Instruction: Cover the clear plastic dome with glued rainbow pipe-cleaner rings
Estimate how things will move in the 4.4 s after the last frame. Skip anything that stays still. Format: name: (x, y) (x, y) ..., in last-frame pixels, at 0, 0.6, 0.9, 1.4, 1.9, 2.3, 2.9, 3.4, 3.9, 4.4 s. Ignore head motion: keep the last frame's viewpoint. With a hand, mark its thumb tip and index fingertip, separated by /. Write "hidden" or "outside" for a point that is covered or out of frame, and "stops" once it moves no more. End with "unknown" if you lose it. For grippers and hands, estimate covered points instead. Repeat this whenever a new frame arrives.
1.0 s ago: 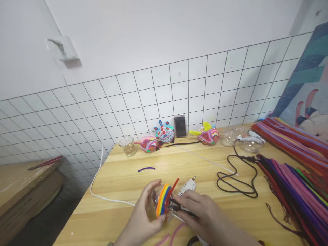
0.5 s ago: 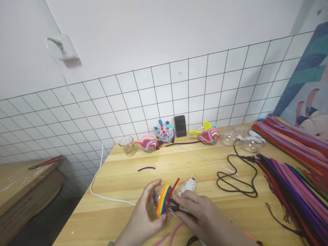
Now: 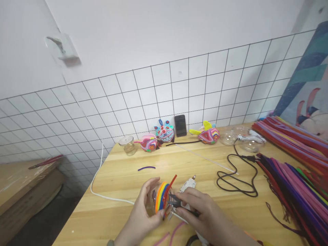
clear plastic dome with rainbow pipe-cleaner rings: (163, 198) (163, 199) (164, 199) (164, 198) (163, 198) (163, 198) (163, 198) (156, 190) (155, 191) (167, 208)
yellow-green thread snips: (183, 204) (183, 206) (185, 204) (185, 203) (185, 205) (185, 204) (185, 202) (194, 187) (206, 176) (209, 187)
left hand: (165, 209)/(157, 181) (167, 209)/(158, 181) (167, 209)/(157, 181) (166, 210)/(157, 180) (167, 210)/(157, 180) (166, 210)/(156, 180) (166, 208)/(156, 179) (152, 190)/(147, 174) (149, 191)/(147, 174) (169, 226)/(166, 187)
right hand: (177, 211)/(168, 199) (177, 212)/(165, 197) (177, 207)/(168, 194) (176, 207)/(168, 196) (175, 209)/(167, 197) (176, 209)/(169, 197) (177, 207)/(170, 195) (189, 188)/(186, 182) (216, 180)/(206, 174) (182, 209)/(176, 189)

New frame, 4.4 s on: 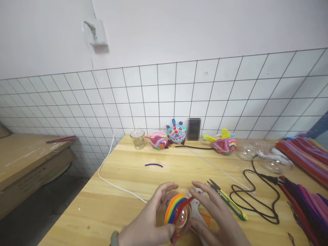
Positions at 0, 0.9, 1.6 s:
clear plastic dome with rainbow pipe-cleaner rings: (178, 210) (178, 215) (172, 204)
left hand: (182, 230)/(178, 188) (175, 223)/(177, 185) (175, 216)/(165, 176)
right hand: (193, 216)/(189, 193) (183, 224)/(181, 201) (189, 217)/(182, 215)

